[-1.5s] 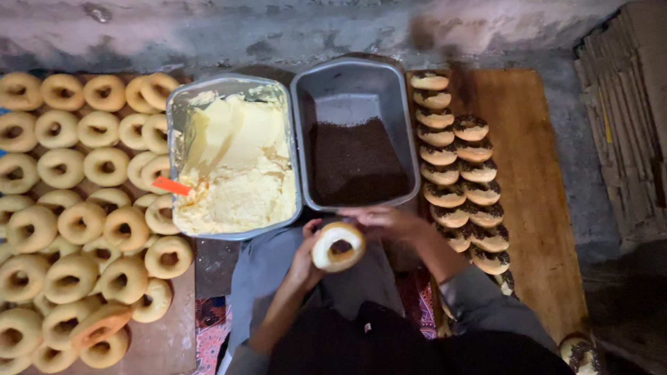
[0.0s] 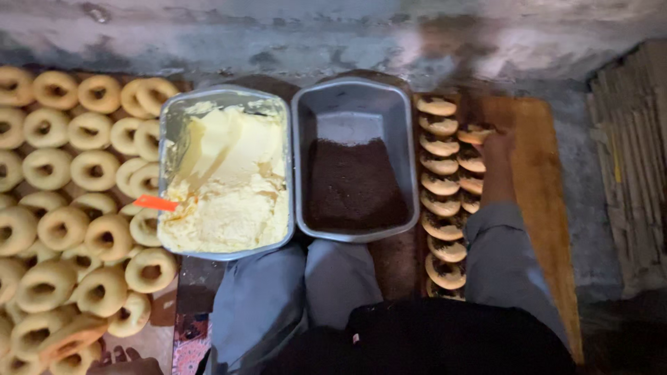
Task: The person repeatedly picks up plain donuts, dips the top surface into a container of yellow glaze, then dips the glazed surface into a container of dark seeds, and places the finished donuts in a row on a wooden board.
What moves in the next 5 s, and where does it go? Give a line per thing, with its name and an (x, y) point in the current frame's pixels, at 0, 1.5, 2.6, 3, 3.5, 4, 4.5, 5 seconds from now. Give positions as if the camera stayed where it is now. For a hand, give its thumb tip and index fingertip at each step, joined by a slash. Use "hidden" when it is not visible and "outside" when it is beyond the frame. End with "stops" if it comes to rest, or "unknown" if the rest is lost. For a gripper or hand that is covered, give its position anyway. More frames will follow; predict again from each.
ring donut: (73, 339) (133, 299) (191, 263) (226, 276) (329, 193) (443, 169) (470, 114) (468, 121)
ring donut: (101, 292) (112, 301) (198, 286) (225, 283) (280, 268) (269, 271) (273, 275) (310, 276)
left hand: (97, 349)/(104, 336) (104, 317)/(125, 290) (162, 288)/(188, 267) (191, 271)/(222, 254) (252, 262)/(273, 251) (243, 261)/(266, 264) (248, 262)/(267, 273) (289, 255)/(307, 250)
right hand: (490, 126)/(504, 117) (213, 322)/(201, 314) (211, 284)/(189, 273) (246, 307)/(221, 288) (328, 206)/(324, 191) (467, 167)/(461, 163) (480, 104)/(486, 92) (362, 216)/(348, 207)

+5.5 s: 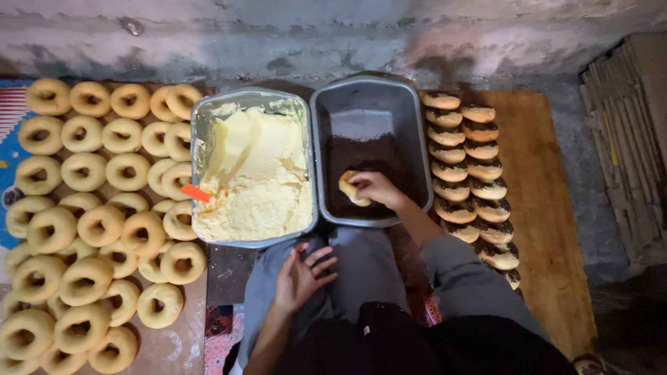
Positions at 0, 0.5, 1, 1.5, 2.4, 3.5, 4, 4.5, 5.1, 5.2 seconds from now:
ring donut: (355, 187) (423, 175) (491, 85) (472, 95) stops
ring donut: (182, 262) (182, 262) (182, 262) (182, 262) (182, 262) (273, 266) (254, 197) (246, 209) (231, 261) (270, 225)
ring donut: (159, 305) (159, 305) (159, 305) (159, 305) (159, 305) (252, 291) (226, 267) (229, 259) (235, 265) (251, 254)
left hand: (291, 250)/(308, 245) (287, 245)/(305, 237) (289, 241)/(309, 231) (291, 242)/(308, 232) (165, 291)/(158, 301) (239, 294)/(233, 280) (190, 273)/(212, 257) (198, 273)/(217, 254) (205, 266)/(229, 246) (219, 260)/(240, 242)
right hand: (358, 194)/(351, 181) (448, 175)/(435, 165) (507, 85)/(511, 79) (484, 101)/(499, 86) (440, 172)/(464, 151) (268, 274)/(269, 251) (245, 234)/(230, 230) (237, 243)/(221, 237) (249, 275)/(230, 263) (262, 257)/(252, 239)

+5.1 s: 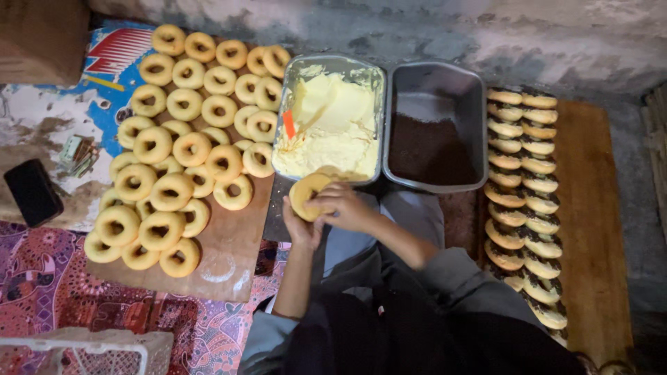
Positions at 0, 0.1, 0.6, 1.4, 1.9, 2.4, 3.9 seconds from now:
ring donut: (312, 195) (356, 167) (416, 158) (574, 279) (611, 349) (615, 353) (615, 353)
ring donut: (305, 206) (321, 199) (355, 208) (348, 203) (351, 199) (416, 243) (608, 321)
left hand: (285, 197)/(307, 186) (299, 194)/(317, 183) (334, 199)/(353, 193) (333, 195)/(352, 185) (339, 197)/(358, 190) (412, 214)/(427, 219) (345, 195)/(363, 195)
right hand: (327, 208)/(316, 193) (344, 192)/(342, 173) (411, 159)/(412, 146) (592, 296)/(592, 284) (623, 363)/(629, 352) (472, 251)/(456, 230) (643, 333)/(639, 321)

